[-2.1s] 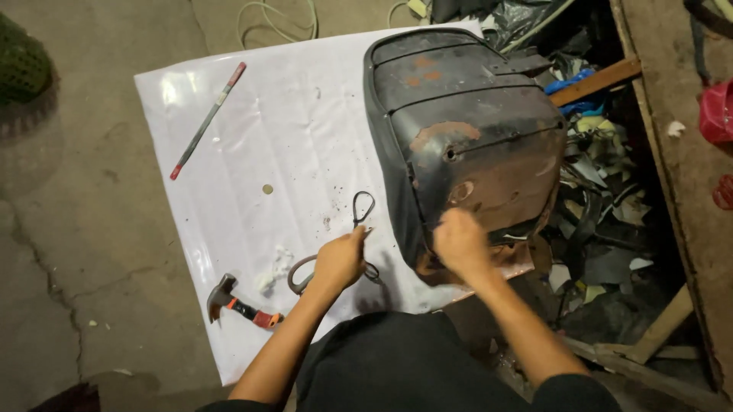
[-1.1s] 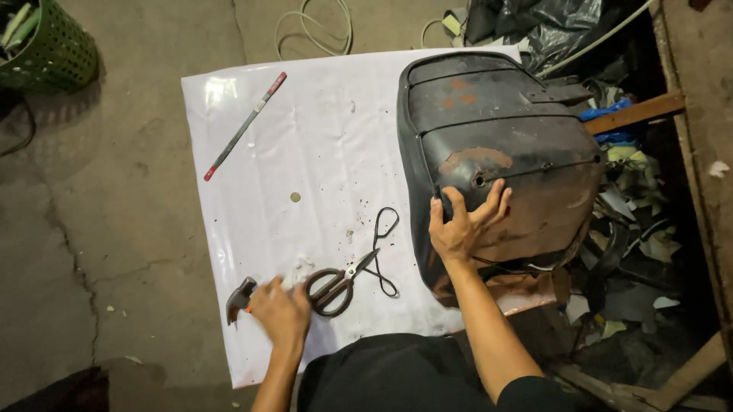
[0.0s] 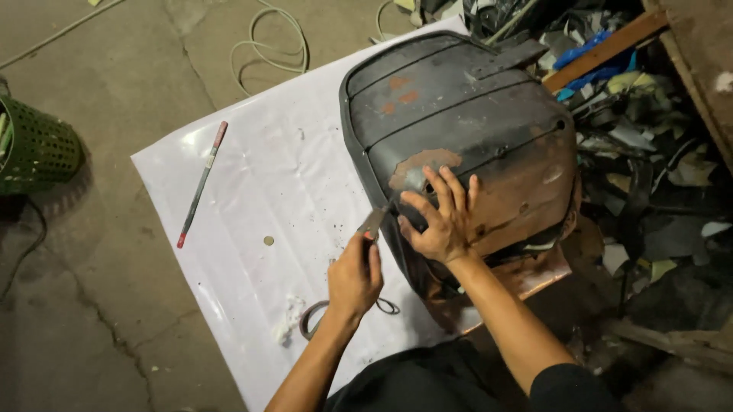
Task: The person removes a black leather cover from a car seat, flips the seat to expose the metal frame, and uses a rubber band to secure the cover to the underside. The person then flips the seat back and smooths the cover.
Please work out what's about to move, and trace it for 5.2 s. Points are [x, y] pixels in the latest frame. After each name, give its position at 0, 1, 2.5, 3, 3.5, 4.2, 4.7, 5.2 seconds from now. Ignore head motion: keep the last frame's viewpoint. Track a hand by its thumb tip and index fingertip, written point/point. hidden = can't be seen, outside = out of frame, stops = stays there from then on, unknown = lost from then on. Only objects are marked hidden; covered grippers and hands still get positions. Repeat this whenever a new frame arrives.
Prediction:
black metal car seat with leather cover: [460, 166] [455, 175] [444, 177] [460, 177] stops
large dark-handled scissors: [321, 317] [321, 317] [321, 317] [321, 317] [321, 317] [321, 317] [338, 309] [316, 317]
claw hammer with red and black handle: [369, 238] [356, 262] hidden [360, 337] stops
left hand: [377, 249]/[371, 234] [381, 251]/[397, 263] [374, 282]/[346, 270] [437, 306]/[431, 298] [417, 314]/[417, 305] [355, 327]/[321, 329] [351, 324]/[330, 317] [342, 295]/[334, 288]
right hand: [399, 217]/[404, 194] [402, 220]/[415, 198] [566, 132]/[560, 119] [548, 223]/[553, 216] [549, 258]/[554, 249] [546, 253]/[549, 250] [667, 186]/[675, 188] [653, 204]/[662, 190]

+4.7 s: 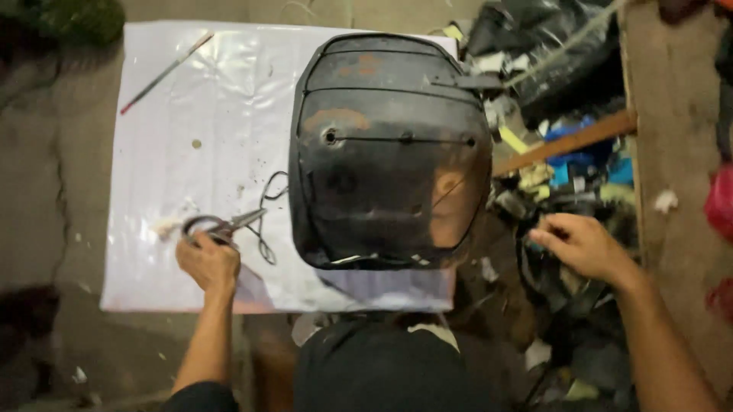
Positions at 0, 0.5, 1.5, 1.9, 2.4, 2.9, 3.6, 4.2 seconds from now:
large dark-handled scissors: [220, 228] [199, 226] [503, 303] [522, 235] [539, 213] [521, 212] [528, 219] [502, 185]
left hand: [220, 242]/[202, 224] [229, 216]/[228, 209] [464, 310]/[455, 304] [524, 241]/[516, 240] [531, 215]/[514, 216] [509, 211]/[493, 211] [515, 218]/[498, 218] [481, 204]/[473, 199]
right hand: [529, 233]/[538, 240] [498, 232]/[512, 224] [476, 212]/[474, 207] [485, 210]/[469, 210] [476, 204]/[459, 205] [485, 211]/[471, 211] [475, 206]/[459, 209] [469, 204]/[454, 204]

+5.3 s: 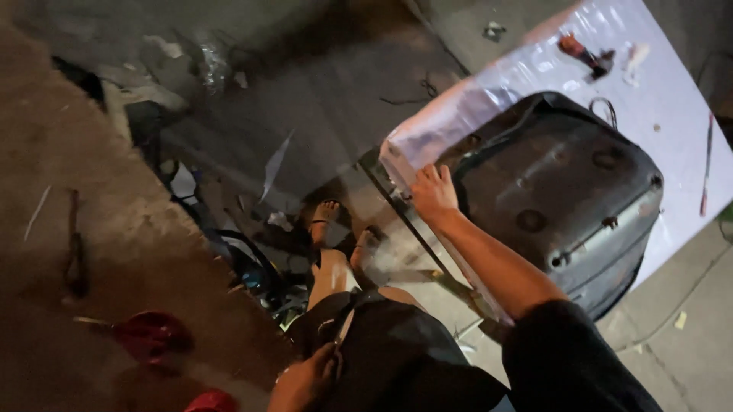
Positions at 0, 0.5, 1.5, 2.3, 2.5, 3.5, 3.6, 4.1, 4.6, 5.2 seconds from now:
large dark-handled scissors: [334, 347] [408, 220] [466, 228] [442, 222] [443, 225] [431, 227] [433, 225] [458, 211] [420, 268] [443, 284]
left hand: [332, 363]/[332, 344] [440, 236]/[402, 191] [476, 249]/[452, 214] [464, 225]/[437, 209] [466, 228]/[439, 209] [444, 253]/[427, 219] [449, 252]/[433, 221] [459, 241]/[449, 202] [432, 277]/[424, 265] [454, 289]/[458, 284]
right hand: [414, 196]/[416, 191] [447, 212]/[451, 172] [521, 212]/[482, 194] [496, 221]/[466, 209] [469, 229]/[460, 205] [465, 238]/[471, 232] [466, 235]/[471, 227] [472, 234]/[480, 238] [468, 231]/[467, 225] [467, 234]/[468, 228]

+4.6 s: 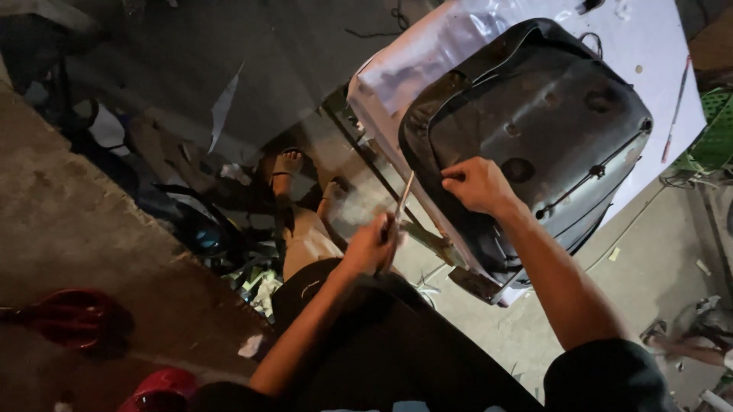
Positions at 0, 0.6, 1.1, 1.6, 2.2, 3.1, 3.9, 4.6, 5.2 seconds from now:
large dark-handled scissors: [393, 223] [420, 240] [419, 230] [414, 215] [416, 211] [330, 230] [392, 8] outside [584, 10]
left hand: [406, 233]/[397, 220] [431, 246]/[435, 240] [428, 236]/[428, 243] [415, 223]/[409, 220] [420, 228]/[429, 218] [339, 247]/[346, 230] [417, 5]/outside outside [583, 10]/[589, 15]
right hand: [445, 181]/[444, 174] [445, 185]/[445, 177] [449, 189]/[443, 170] [447, 176]/[445, 173] [449, 172]/[444, 165] [528, 112]/[530, 116] [499, 129]/[498, 134] [408, 206]/[400, 208] [438, 91]/[422, 114]

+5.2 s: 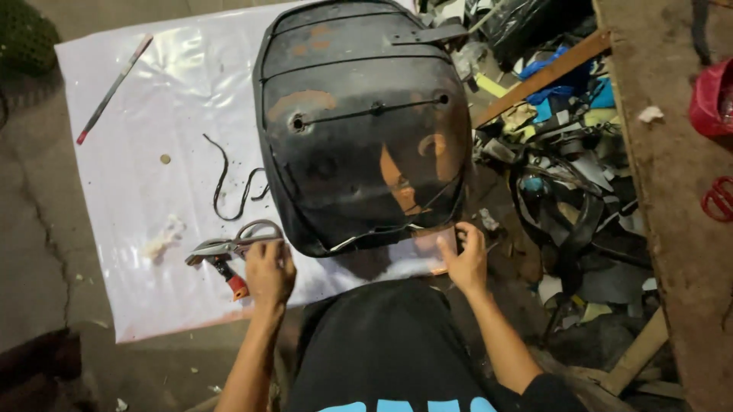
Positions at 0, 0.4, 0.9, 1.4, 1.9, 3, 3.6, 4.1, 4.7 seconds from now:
black metal car seat with leather cover: [364, 128] [367, 135] [354, 144] [341, 144] [363, 128] [332, 136] [373, 127] [386, 133] [377, 130]
left hand: [286, 249]/[284, 244] [412, 233]/[416, 224] [438, 232]/[436, 223] [426, 239]/[424, 234] [444, 229]/[431, 231] [449, 230]/[441, 235] [416, 235]/[408, 231] [450, 230]/[445, 226] [442, 230]/[434, 230]
right hand: [442, 237]/[460, 226] [477, 188]/[464, 204] [481, 193]/[464, 192] [438, 212]/[439, 200] [458, 153]/[458, 145] [381, 228]/[375, 218] [452, 222]/[447, 204] [453, 218]/[451, 205] [444, 218]/[448, 231]

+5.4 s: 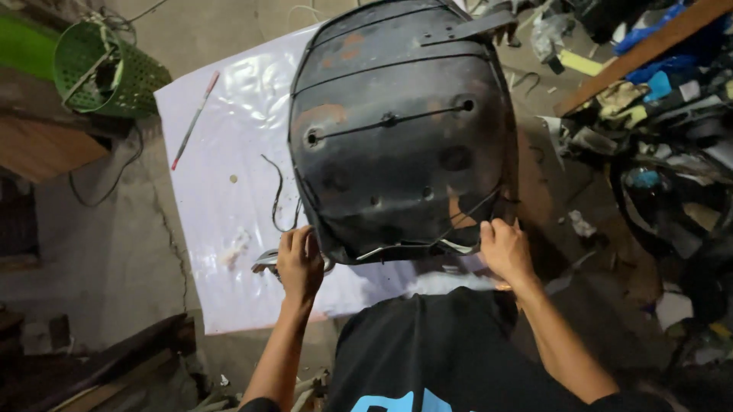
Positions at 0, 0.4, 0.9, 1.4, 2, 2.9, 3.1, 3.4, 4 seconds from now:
black metal car seat with leather cover: [401, 135] [396, 135] [397, 131] [393, 131] [384, 125] [379, 123] [378, 113] [375, 106] [360, 108]
left hand: [312, 237]/[312, 227] [320, 203]/[311, 200] [361, 236]/[357, 227] [366, 244]/[372, 232] [363, 238]/[339, 250] [352, 243]/[325, 247] [350, 243]/[324, 245] [346, 235]/[316, 236] [321, 198]/[324, 209]
right hand: [482, 222]/[490, 234] [483, 220]/[486, 234] [489, 220]/[486, 234] [489, 219]/[482, 233] [438, 241]/[439, 226] [374, 244]/[379, 242] [365, 240]/[378, 247] [356, 227]/[361, 234] [353, 223]/[352, 230]

